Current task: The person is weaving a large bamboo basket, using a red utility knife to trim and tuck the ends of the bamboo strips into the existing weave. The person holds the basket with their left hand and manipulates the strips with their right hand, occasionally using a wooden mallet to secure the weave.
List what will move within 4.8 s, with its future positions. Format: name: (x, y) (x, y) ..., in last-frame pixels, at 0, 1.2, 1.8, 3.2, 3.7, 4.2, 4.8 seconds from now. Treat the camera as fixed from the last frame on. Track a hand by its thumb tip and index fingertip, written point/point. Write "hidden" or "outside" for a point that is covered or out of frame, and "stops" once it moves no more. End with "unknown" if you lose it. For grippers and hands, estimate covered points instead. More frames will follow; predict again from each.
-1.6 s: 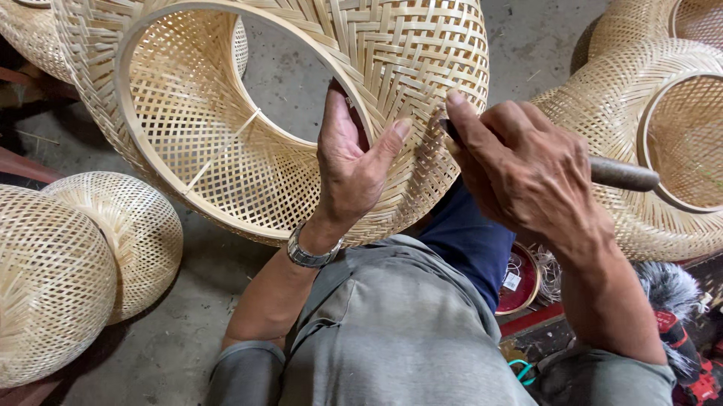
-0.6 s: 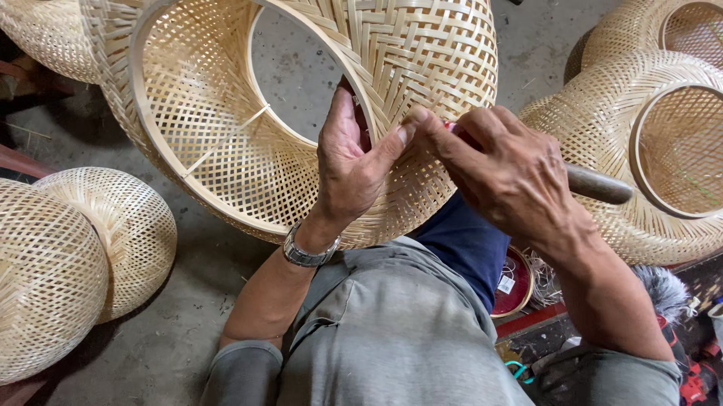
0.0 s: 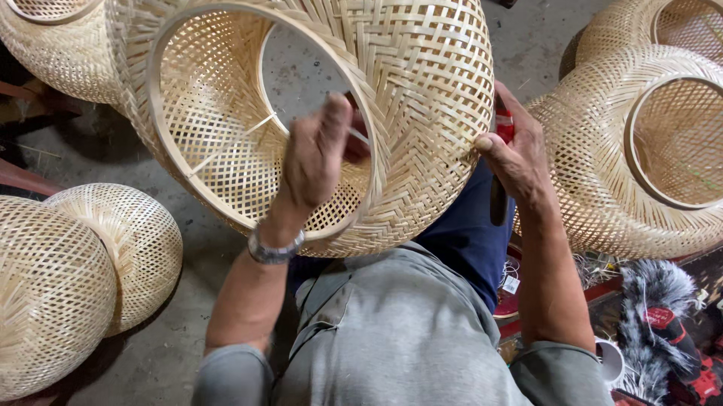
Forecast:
large woven bamboo basket: (299, 113) (263, 95) (240, 97) (208, 103) (222, 103) (215, 104) (214, 102)
red-taped knife with long handle: (502, 158) (454, 169) (443, 156) (447, 212) (434, 157) (422, 150) (443, 154)
left hand: (344, 106)/(354, 131) (318, 26)/(299, 4) (298, 33)/(274, 9) (274, 29)/(247, 6) (285, 39)/(250, 10) (287, 43)/(262, 25) (302, 51)/(282, 24)
right hand: (478, 139)/(485, 78) (409, 159)/(428, 122) (394, 148)/(411, 114) (450, 168)/(438, 166) (389, 156)/(399, 119) (377, 146)/(387, 117) (390, 126)/(432, 56)

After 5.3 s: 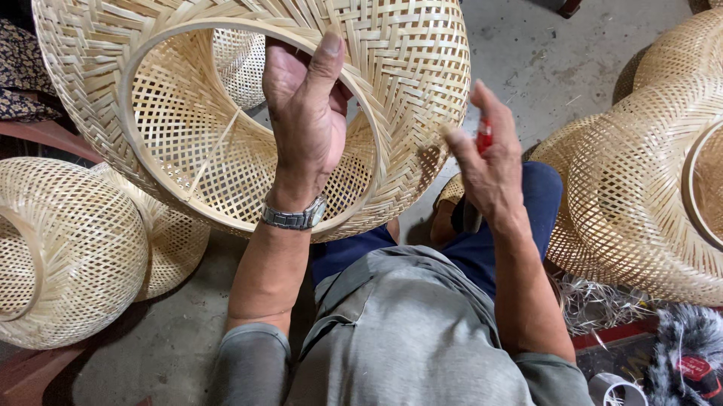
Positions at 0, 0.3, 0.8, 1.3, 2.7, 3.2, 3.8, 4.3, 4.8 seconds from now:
large woven bamboo basket: (251, 96) (262, 92) (263, 88) (271, 80) (233, 64) (235, 60) (245, 64) (255, 65) (315, 94)
red-taped knife with long handle: (479, 164) (500, 192) (475, 175) (463, 146) (453, 143) (457, 137) (466, 146) (455, 134) (527, 163)
left hand: (329, 51)/(319, 15) (344, 60)/(340, 39) (377, 88)/(346, 78) (385, 92)/(366, 68) (373, 83)/(345, 74) (370, 78)/(340, 60) (363, 82)/(338, 75) (375, 88)/(321, 55) (399, 75)/(354, 17)
right hand: (448, 132)/(480, 86) (477, 153)/(488, 126) (474, 138)/(484, 94) (453, 142)/(466, 98) (394, 121)/(394, 62) (392, 122)/(393, 72) (395, 133)/(392, 83) (439, 134)/(437, 98) (467, 159)/(480, 89)

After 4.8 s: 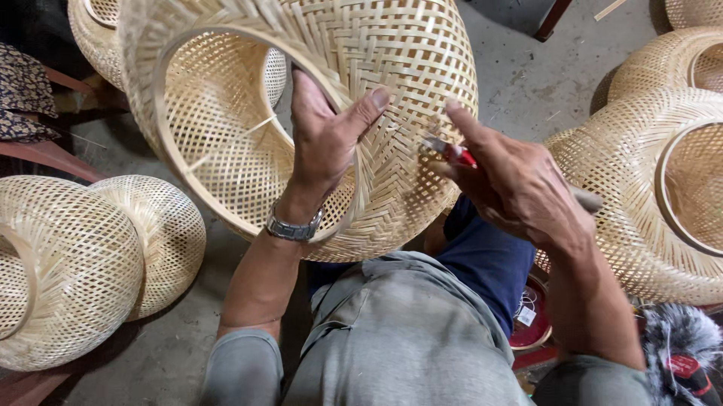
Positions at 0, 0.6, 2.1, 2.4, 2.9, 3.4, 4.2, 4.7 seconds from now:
large woven bamboo basket: (299, 113) (303, 117) (333, 124) (315, 110) (301, 106) (260, 88) (227, 86) (222, 90)
red-taped knife with long handle: (503, 171) (519, 174) (494, 175) (493, 180) (480, 167) (469, 226) (405, 131) (400, 127)
left hand: (378, 93)/(334, 39) (397, 97)/(360, 32) (329, 66)/(346, 35) (352, 94)/(355, 56) (374, 112)/(361, 71) (346, 78)/(323, 60) (341, 92)/(308, 77) (344, 94)/(314, 86)
right hand: (448, 169)/(454, 103) (432, 171)/(402, 119) (466, 159)/(482, 93) (456, 161)/(466, 100) (444, 153)/(467, 87) (471, 179)/(456, 173) (384, 144)/(418, 71) (381, 141)/(411, 66)

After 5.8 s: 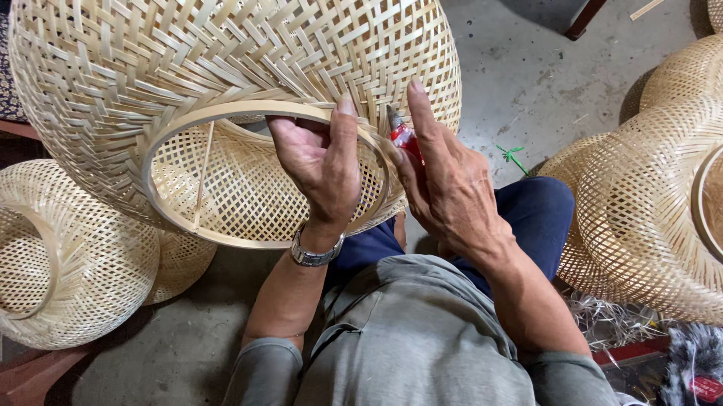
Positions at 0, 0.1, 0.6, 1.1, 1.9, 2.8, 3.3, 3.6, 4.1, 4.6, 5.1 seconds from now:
large woven bamboo basket: (235, 99) (234, 99) (237, 99) (244, 94) (283, 97) (315, 101) (324, 100) (324, 97) (275, 96) (270, 115) (279, 116)
red-taped knife with long handle: (409, 147) (405, 147) (395, 139) (430, 148) (490, 163) (570, 115) (524, 172) (510, 182) (476, 198) (448, 160) (472, 171)
left hand: (344, 105)/(311, 88) (346, 105)/(313, 87) (353, 109)/(329, 106) (348, 105)/(320, 93) (381, 98)/(324, 45) (389, 95)/(343, 35) (392, 94)/(357, 31) (368, 79)/(359, 44) (366, 65)/(342, 12) (368, 97)/(328, 38) (372, 101)/(341, 41)
right hand: (393, 155)/(419, 84) (387, 155)/(416, 83) (387, 150)/(392, 91) (413, 143)/(407, 97) (429, 163)/(432, 83) (463, 99)/(454, 62) (513, 119)/(509, 97) (483, 144)/(490, 104) (448, 153)/(446, 125) (422, 143)/(433, 128) (430, 148)/(434, 129)

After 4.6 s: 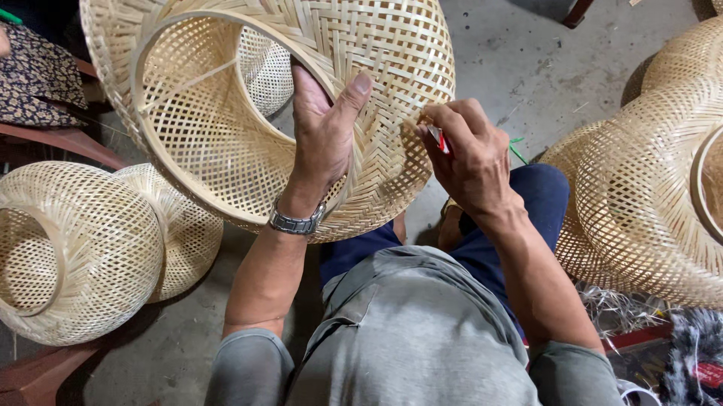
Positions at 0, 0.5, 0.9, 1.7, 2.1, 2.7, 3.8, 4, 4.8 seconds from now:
large woven bamboo basket: (269, 101) (278, 103) (276, 100) (285, 102) (300, 101) (307, 105) (346, 115) (345, 114) (353, 113)
red-taped knife with long handle: (444, 144) (469, 155) (433, 170) (490, 156) (466, 158) (483, 149) (522, 147) (508, 155) (504, 191)
left hand: (364, 82)/(325, 26) (368, 85)/(337, 29) (370, 83)/(335, 30) (371, 94)/(344, 44) (382, 109)/(357, 55) (364, 103)/(348, 47) (374, 108)/(386, 67) (371, 110)/(383, 69) (396, 126)/(400, 77)
right hand: (419, 128)/(429, 112) (427, 134)/(430, 114) (407, 156)/(418, 127) (443, 137)/(464, 110) (422, 141)/(436, 119) (454, 137)/(469, 114) (437, 152)/(447, 121) (447, 142)/(468, 110) (483, 158)/(496, 115)

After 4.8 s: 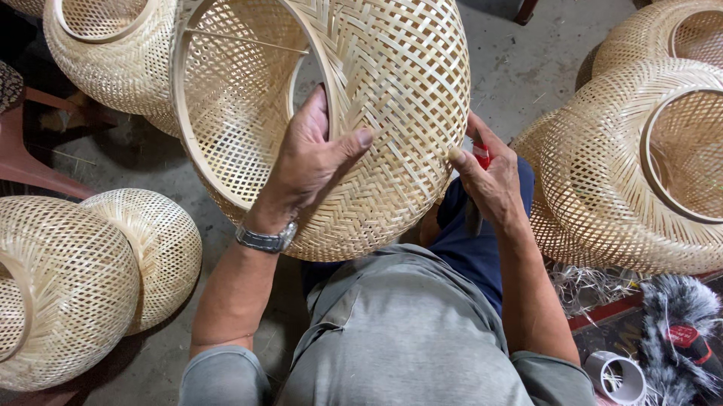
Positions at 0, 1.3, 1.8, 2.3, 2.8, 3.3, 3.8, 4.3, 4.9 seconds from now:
large woven bamboo basket: (322, 118) (238, 94) (228, 96) (224, 100) (218, 106) stops
red-taped knife with long handle: (477, 180) (486, 168) (491, 167) (471, 173) (460, 171) (425, 145) (414, 139) (406, 131) (437, 148)
left hand: (365, 127)/(364, 79) (371, 137)/(353, 116) (379, 144)/(359, 115) (372, 145)/(355, 125) (361, 140)/(352, 120) (371, 127)/(356, 103) (370, 121)/(355, 99) (372, 124)/(362, 109) (373, 129)/(365, 105)
right hand: (453, 150)/(462, 108) (422, 143)/(432, 125) (412, 141)/(432, 138) (411, 146)/(424, 126) (407, 155)/(416, 125) (403, 149)/(418, 85) (395, 147)/(414, 78) (392, 144)/(404, 69) (386, 139)/(376, 82)

